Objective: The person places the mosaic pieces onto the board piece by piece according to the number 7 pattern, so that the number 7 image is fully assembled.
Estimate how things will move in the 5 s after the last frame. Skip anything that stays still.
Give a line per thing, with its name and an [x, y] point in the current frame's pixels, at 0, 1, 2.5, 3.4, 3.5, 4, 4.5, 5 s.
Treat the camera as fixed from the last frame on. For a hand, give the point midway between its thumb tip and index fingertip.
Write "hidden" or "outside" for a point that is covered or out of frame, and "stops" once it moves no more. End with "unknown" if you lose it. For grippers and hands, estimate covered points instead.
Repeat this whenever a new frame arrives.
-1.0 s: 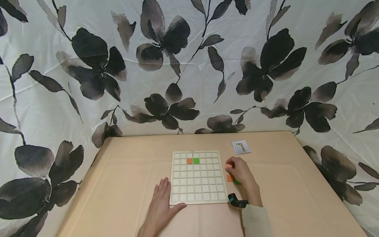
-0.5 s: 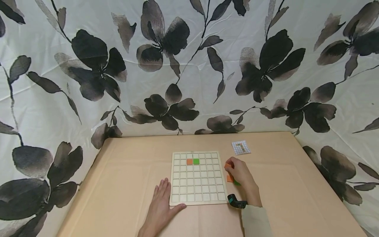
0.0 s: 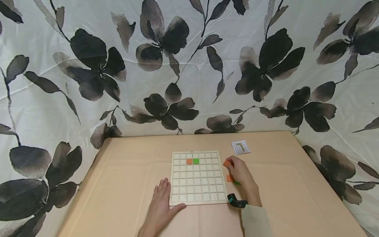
orange square mosaic tile: [227, 163] [217, 163] [203, 162] stops
right hand: [226, 164] [218, 162] [203, 161] [202, 162] [202, 163] [202, 163] [202, 164] [205, 164]

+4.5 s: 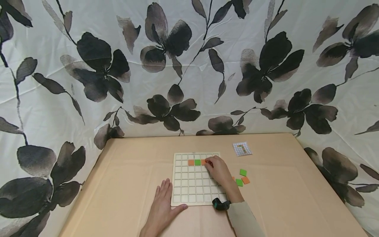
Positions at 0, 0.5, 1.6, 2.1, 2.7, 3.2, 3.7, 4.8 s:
right hand: [204, 163] [207, 163] [221, 165] [229, 165] [236, 168] [239, 171] stops

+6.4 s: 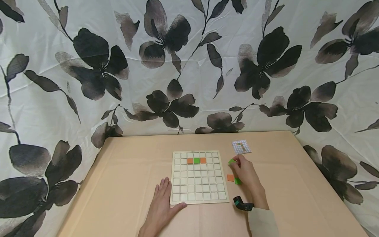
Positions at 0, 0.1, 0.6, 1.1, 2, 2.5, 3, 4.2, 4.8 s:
green square mosaic tile: [232, 161] [231, 161] [224, 161] [218, 163] [209, 164] [206, 165] stops
right hand: [232, 162] [231, 162] [223, 163] [218, 164] [210, 164] stops

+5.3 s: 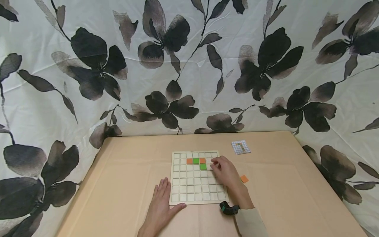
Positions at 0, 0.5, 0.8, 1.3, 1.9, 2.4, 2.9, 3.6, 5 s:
orange square mosaic tile: [231, 176] [231, 176] [231, 176] [231, 176] [231, 176] [231, 176] [231, 173] [231, 172] [226, 166]
right hand: [210, 164] [216, 161] [219, 161] [221, 162] [226, 168] [228, 173] [230, 176] [230, 175] [224, 167]

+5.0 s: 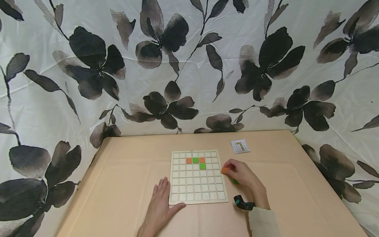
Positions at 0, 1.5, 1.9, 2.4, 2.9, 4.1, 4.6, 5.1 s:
orange square mosaic tile: [225, 170] [210, 174] [207, 175] [203, 175] stops
right hand: [223, 171] [208, 176] [205, 176] [202, 176] stops

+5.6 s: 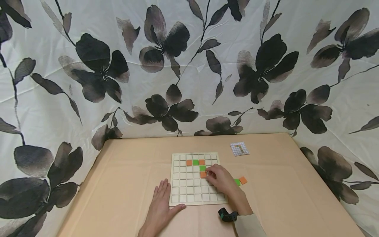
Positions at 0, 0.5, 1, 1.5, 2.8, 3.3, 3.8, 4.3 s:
green square mosaic tile: [237, 182] [237, 182] [237, 182] [237, 182] [237, 182] [236, 181] [235, 178] [232, 176]
right hand: [205, 176] [209, 175] [214, 174] [220, 175] [234, 182] [234, 183] [233, 180] [231, 178]

